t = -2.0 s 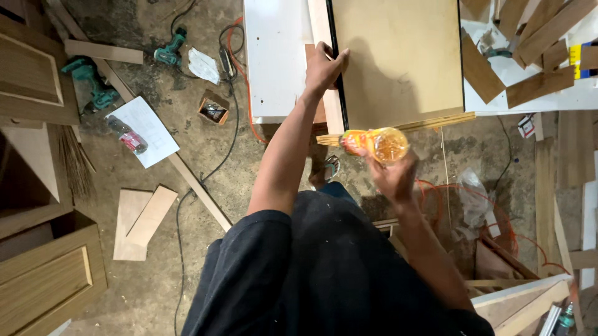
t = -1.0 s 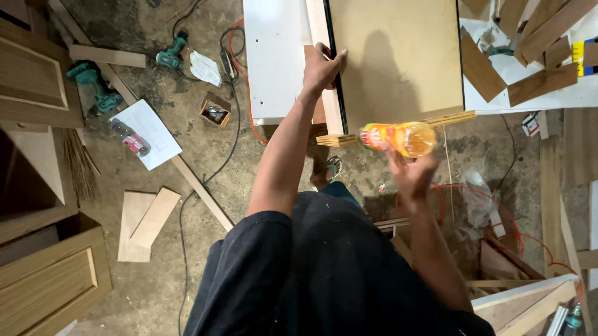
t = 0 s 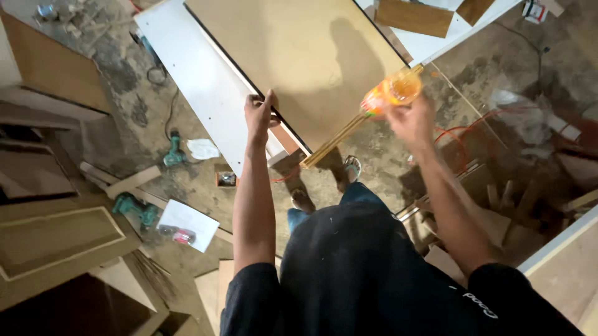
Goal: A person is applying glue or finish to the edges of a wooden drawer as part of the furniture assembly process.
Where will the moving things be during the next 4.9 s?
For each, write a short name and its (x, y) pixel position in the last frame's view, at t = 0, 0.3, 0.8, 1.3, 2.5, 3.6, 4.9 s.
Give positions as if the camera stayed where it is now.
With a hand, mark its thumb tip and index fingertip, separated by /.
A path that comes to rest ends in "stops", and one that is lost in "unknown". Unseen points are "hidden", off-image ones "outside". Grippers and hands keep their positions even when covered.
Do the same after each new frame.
wooden drawer with black slide rails: (299, 61) (298, 58) (300, 57) (300, 52) (299, 56) (346, 29) (344, 28)
orange-labelled plastic bottle of glue: (392, 93) (365, 113) (367, 115) (407, 82) (468, 33) (500, 127) (504, 180)
left hand: (270, 90)/(264, 99) (269, 90)/(264, 99) (268, 89)/(262, 98) (268, 89)/(261, 97) (262, 91)/(255, 100) (371, 36)/(366, 19) (373, 41)/(339, 33)
right hand: (376, 108)/(390, 93) (348, 124)/(364, 114) (355, 128)/(366, 114) (389, 96)/(409, 85) (463, 37)/(479, 18) (515, 118)/(500, 120) (526, 180)/(506, 175)

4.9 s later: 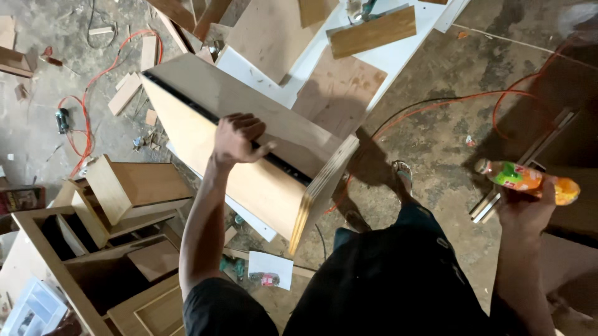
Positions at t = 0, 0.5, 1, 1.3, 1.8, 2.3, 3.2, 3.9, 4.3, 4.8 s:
wooden drawer with black slide rails: (248, 145) (214, 157) (236, 123) (224, 123) (230, 119) (228, 124) (225, 129) stops
orange-labelled plastic bottle of glue: (528, 181) (516, 172) (540, 164) (549, 105) (424, 58) (389, 33) (379, 81) (378, 64) (399, 33) (378, 59)
left hand: (275, 142)/(252, 143) (226, 175)/(217, 169) (277, 148)/(255, 146) (275, 142)/(258, 145) (253, 100)/(236, 76) stops
right hand: (551, 179)/(533, 171) (536, 173)/(527, 161) (557, 161)/(555, 153) (550, 107)/(593, 95) (414, 79)/(429, 62) (381, 61)/(394, 35) (376, 102)/(386, 80) (378, 101)/(384, 74) (390, 66)/(408, 48) (375, 77)/(395, 69)

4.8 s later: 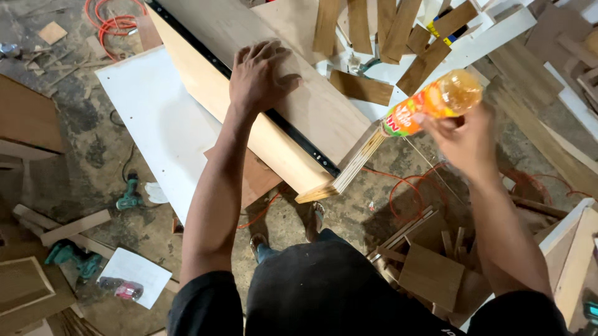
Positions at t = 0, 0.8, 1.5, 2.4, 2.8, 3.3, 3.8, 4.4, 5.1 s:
wooden drawer with black slide rails: (262, 89) (266, 98) (270, 102) (270, 93) (272, 88) (274, 89) (275, 87) (272, 84) (273, 83)
orange-labelled plastic bottle of glue: (432, 104) (408, 137) (389, 169) (397, 161) (391, 161) (419, 154) (387, 177) (403, 149) (439, 100)
right hand: (422, 115)/(439, 117) (395, 160)/(411, 134) (387, 182)/(401, 155) (384, 187)/(399, 167) (375, 190)/(385, 165) (400, 183)/(415, 173) (373, 197)/(387, 169) (388, 173)/(403, 144) (423, 109)/(441, 92)

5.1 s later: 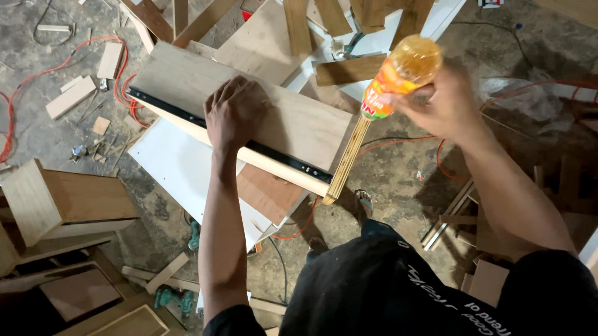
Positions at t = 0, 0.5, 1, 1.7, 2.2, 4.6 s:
wooden drawer with black slide rails: (245, 119) (244, 120) (249, 121) (251, 121) (255, 144) (282, 148)
orange-labelled plastic bottle of glue: (400, 77) (382, 116) (370, 161) (493, 269) (465, 293) hidden
left hand: (266, 104)/(255, 83) (262, 104)/(251, 84) (261, 103)/(252, 86) (323, 90)/(294, 93) (287, 97)/(262, 110) (272, 281)/(271, 275)
right hand: (388, 93)/(399, 69) (376, 138)/(387, 112) (361, 191)/(369, 153) (502, 267)/(498, 261) (458, 277)/(469, 280) (413, 190)/(401, 183)

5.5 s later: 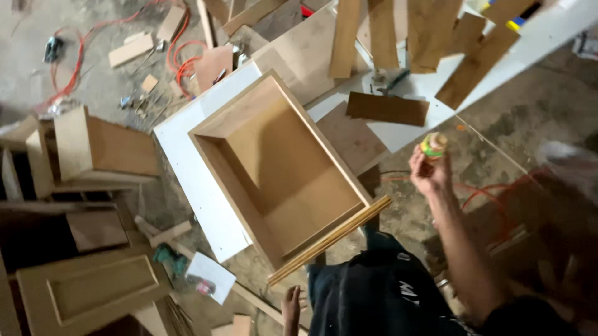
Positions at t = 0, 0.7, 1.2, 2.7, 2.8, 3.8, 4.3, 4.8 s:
wooden drawer with black slide rails: (285, 177) (285, 177) (285, 177) (170, 290) (181, 258) (113, 276) (97, 239) (92, 232)
orange-labelled plastic bottle of glue: (433, 149) (398, 126) (394, 127) hidden hidden hidden hidden hidden
left hand: (296, 288)/(299, 289) outside (298, 319)/(302, 317) (144, 326)/(153, 316) outside/(142, 330) (93, 330)/(94, 324) (66, 288)/(71, 286) (65, 276)/(72, 268)
right hand: (439, 146)/(422, 144) (397, 127)/(390, 126) (382, 142)/(373, 151) unknown

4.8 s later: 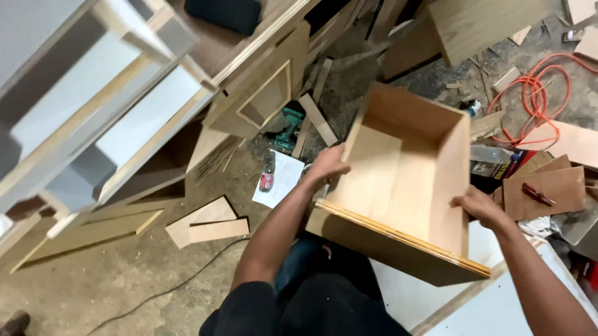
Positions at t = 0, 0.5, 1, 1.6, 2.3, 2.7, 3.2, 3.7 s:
wooden drawer with black slide rails: (404, 182) (393, 150) (383, 118) (378, 113) (376, 84) (376, 76) (375, 70) (377, 78)
left hand: (344, 168)/(347, 156) (350, 147)/(341, 143) (346, 117)/(337, 111) (333, 145)/(333, 145) (328, 128)/(330, 127) (332, 126)/(332, 126) (334, 115)/(337, 118) (327, 115)/(326, 123)
right hand: (453, 203)/(453, 197) (432, 146)/(436, 146) (412, 118)/(419, 120) (391, 77)/(400, 86) (404, 4)/(409, 25) (395, 17)/(400, 14) (390, 25)/(401, 9) (385, 95)/(397, 89)

